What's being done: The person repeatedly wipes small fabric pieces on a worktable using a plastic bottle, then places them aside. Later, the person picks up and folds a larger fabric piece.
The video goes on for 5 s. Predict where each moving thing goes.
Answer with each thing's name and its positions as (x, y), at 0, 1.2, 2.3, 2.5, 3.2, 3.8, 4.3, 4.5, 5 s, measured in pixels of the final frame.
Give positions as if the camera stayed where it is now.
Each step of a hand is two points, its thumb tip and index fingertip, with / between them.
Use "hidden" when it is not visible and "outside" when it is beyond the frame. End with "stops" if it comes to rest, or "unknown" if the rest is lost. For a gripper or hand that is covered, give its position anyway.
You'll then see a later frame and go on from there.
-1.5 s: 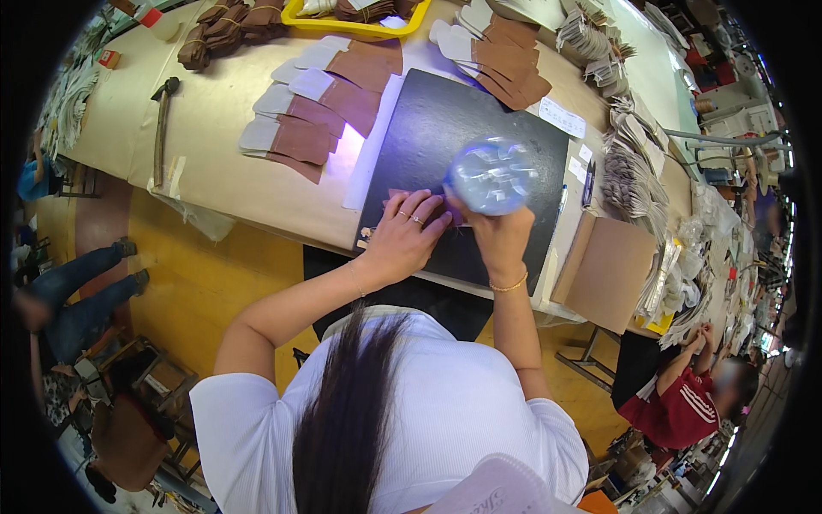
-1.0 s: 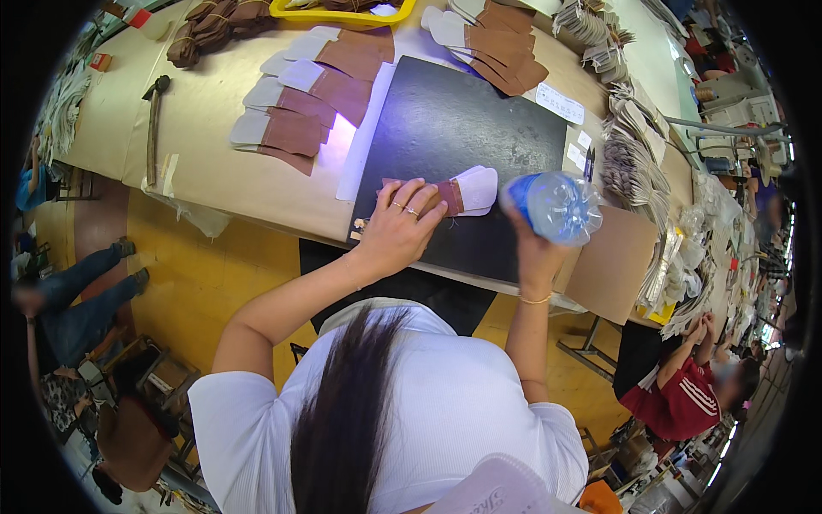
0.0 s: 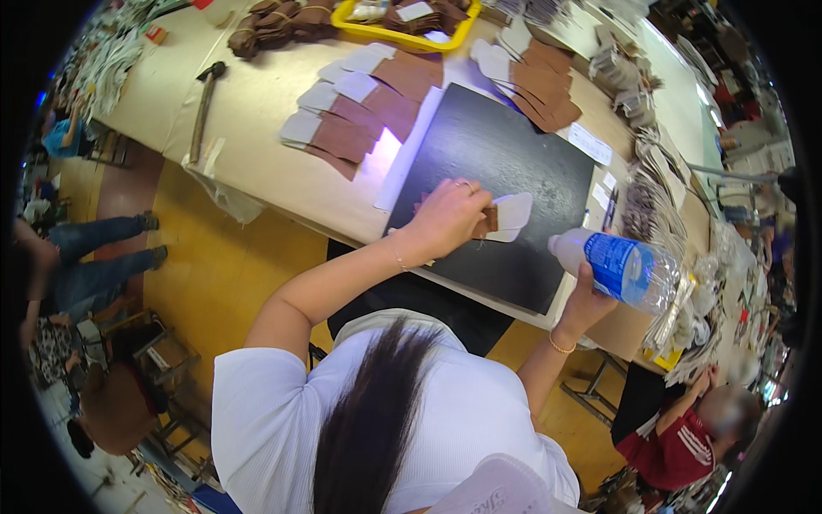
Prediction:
clear plastic bottle with blue label: (619, 267) (619, 257) (530, 238) (576, 228) (537, 199) (614, 255) (572, 200) (613, 230) (629, 250)
brown and white fabric piece: (488, 218) (381, 130) (351, 128) stops
left hand: (483, 218)/(485, 210) (379, 142)/(353, 109) (458, 250)/(472, 223) (460, 249)/(472, 223) (458, 249)/(471, 223) (461, 246)/(471, 215) (482, 218)/(490, 198) (485, 221)/(490, 206) (466, 228)/(485, 219)
right hand: (583, 255)/(615, 242) (591, 252)/(612, 236) (507, 228)/(538, 203) (535, 223)/(560, 205) (505, 204)/(528, 194) (568, 234)/(615, 224) (534, 204)/(561, 193) (567, 214)/(604, 201) (595, 238)/(626, 232)

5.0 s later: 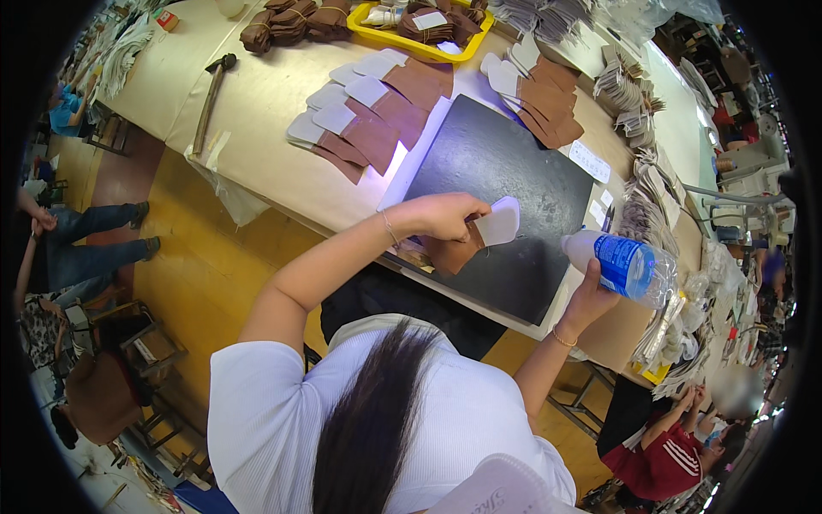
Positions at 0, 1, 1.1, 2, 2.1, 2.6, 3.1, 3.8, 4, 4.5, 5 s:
clear plastic bottle with blue label: (623, 266) (595, 253) (589, 249) (557, 217) (513, 226) (595, 238) (552, 248) (617, 276) (631, 274) (626, 267) (587, 249)
brown and white fabric piece: (465, 226) (393, 106) (393, 106) (393, 106) (393, 106) (393, 106) (393, 106) (393, 106) (393, 106) hidden hidden
brown and white fabric piece: (467, 244) (467, 244) (467, 244) (471, 233) (458, 232) (479, 230) (476, 227) (478, 243) (471, 231) (407, 98) (397, 104)
left hand: (466, 237)/(484, 230) (440, 124)/(419, 80) (455, 171)/(451, 133) (460, 270)/(471, 253) (461, 270)/(471, 252) (478, 243)/(480, 212) (478, 242)/(481, 215) (474, 243)/(483, 235) (462, 229)/(483, 219) (409, 106)/(371, 76) (456, 217)/(462, 191)
right hand: (591, 253)/(620, 248) (561, 251)/(591, 237) (550, 247)/(580, 231) (521, 218)/(538, 204) (509, 220)/(528, 199) (541, 228)/(577, 217) (520, 238)/(548, 214) (572, 257)/(617, 244) (592, 260)/(628, 254) (592, 257)/(625, 247) (539, 245)/(573, 225)

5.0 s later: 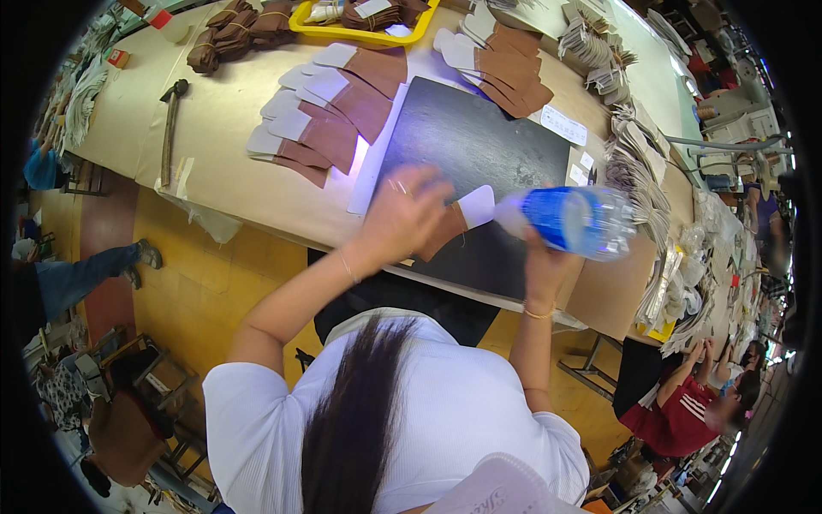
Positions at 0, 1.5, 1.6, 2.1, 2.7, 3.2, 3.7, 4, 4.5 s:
clear plastic bottle with blue label: (569, 220) (542, 167) (558, 173) (649, 152) (632, 129) stops
brown and white fabric piece: (450, 222) (451, 217) (454, 216) (454, 217) (435, 211) (318, 117) stops
left hand: (428, 204)/(429, 177) (437, 254)/(447, 233) (437, 253)/(447, 232) (444, 238)/(446, 196) (430, 214)/(439, 188) (311, 116)/(257, 101) (447, 212)/(444, 170) (473, 237)/(478, 206) (472, 231)/(475, 203)
right hand: (518, 221)/(552, 195) (505, 182)/(521, 172) (505, 183)/(520, 175) (615, 142)/(643, 152) (603, 121)/(642, 137) (636, 155)/(675, 175) (610, 330)/(640, 299) (609, 330)/(639, 305) (624, 326)/(641, 299)

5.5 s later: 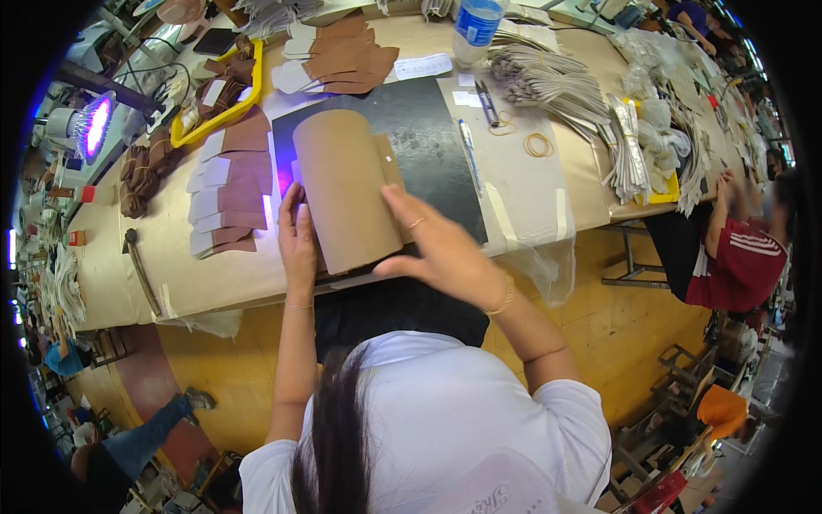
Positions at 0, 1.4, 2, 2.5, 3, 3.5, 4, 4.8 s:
curved brown cardboard form: (347, 190) (323, 185) stops
bundle of off-white fabric strips: hidden outside (404, 99) (426, 114) (422, 97) (432, 107) (380, 86) (543, 177)
yellow rubber band: hidden hidden (424, 114) (430, 121) (569, 92) (573, 118) hidden hidden
left hand: (303, 206)/(299, 184) (304, 182)/(275, 146) (454, 147)/(440, 109) (449, 147)/(422, 122) (443, 159)/(445, 116) (439, 159)/(438, 127) (401, 104)/(395, 88) (417, 107)/(385, 71)
right hand: (388, 253)/(396, 184) (596, 4)/(618, 2) (454, 105)/(454, 85) (452, 131)/(465, 127) (584, 91)/(572, 109) (577, 98)/(561, 99) (491, 125)/(505, 105) (574, 175)/(574, 150)

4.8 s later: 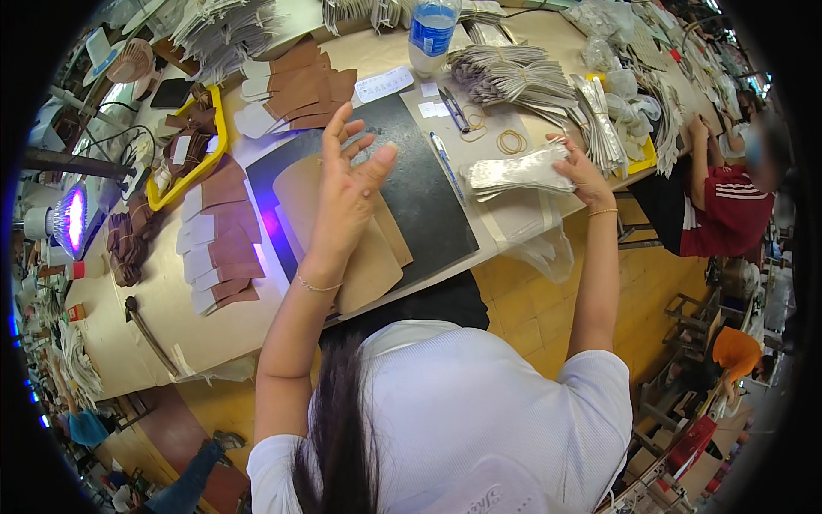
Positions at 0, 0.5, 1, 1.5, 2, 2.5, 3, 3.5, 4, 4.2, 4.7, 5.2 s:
brown and white fabric piece: (220, 257) (220, 257) (220, 257) (226, 251) (204, 255) (351, 244) (344, 232) (366, 260) stops
bundle of off-white fabric strips: (520, 173) (495, 171) stops
single off-white fabric strip: hidden hidden (522, 166) (630, 145) (560, 123) (516, 160) (358, 245) (353, 244) (356, 244) (356, 245) (355, 252) (353, 259)
left hand: (388, 142)/(348, 105) (413, 184)/(386, 130) (249, 223)/(224, 201) (201, 266)/(191, 265) (177, 272)/(174, 265) (310, 270)/(303, 236) (282, 256)/(311, 241) (290, 254)/(314, 243) (310, 260)/(321, 259) (316, 258)/(324, 266) (311, 272)/(314, 277) (302, 279)/(305, 287)
right hand: (550, 164)/(546, 137) (516, 171)/(508, 154) (532, 162)/(532, 155) (639, 138)/(642, 141) (568, 133)/(572, 115) (511, 146)/(512, 133) (365, 229)/(371, 218) (359, 227)/(367, 216) (357, 228)/(364, 218) (358, 229)/(365, 218) (386, 230)/(375, 197) (390, 230)/(385, 187)

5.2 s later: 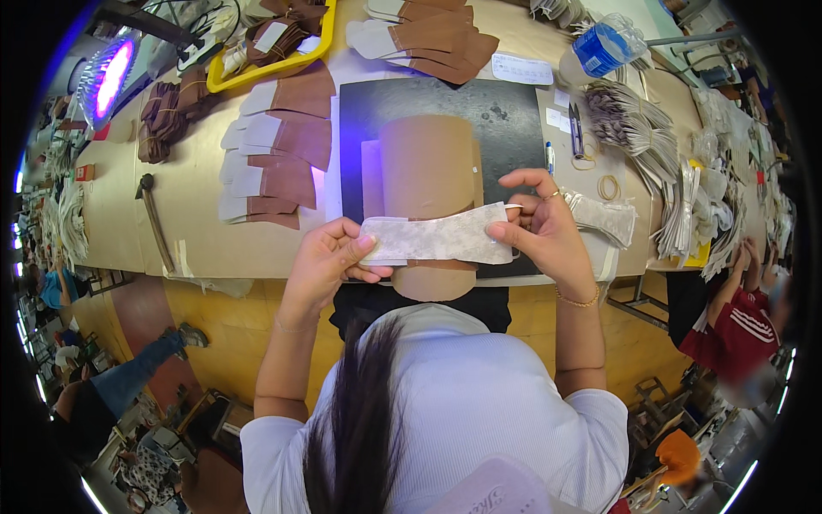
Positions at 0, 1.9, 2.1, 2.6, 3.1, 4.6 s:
brown and white fabric piece: (434, 242) (414, 254) (417, 250) (421, 235) (425, 237) (402, 233)
single off-white fabric strip: (437, 239) (421, 264) (425, 259) (426, 242) (427, 242) (405, 242)
left hand: (368, 234)/(366, 242) (342, 270)/(344, 277) (352, 266)/(354, 273) (353, 224)/(355, 233) (369, 228)/(369, 235) (322, 234)/(333, 232)
right hand: (491, 230)/(501, 182) (467, 238)/(485, 237) (467, 232)/(485, 232) (483, 232)/(493, 238) (480, 222)/(482, 231) (579, 215)/(553, 165)

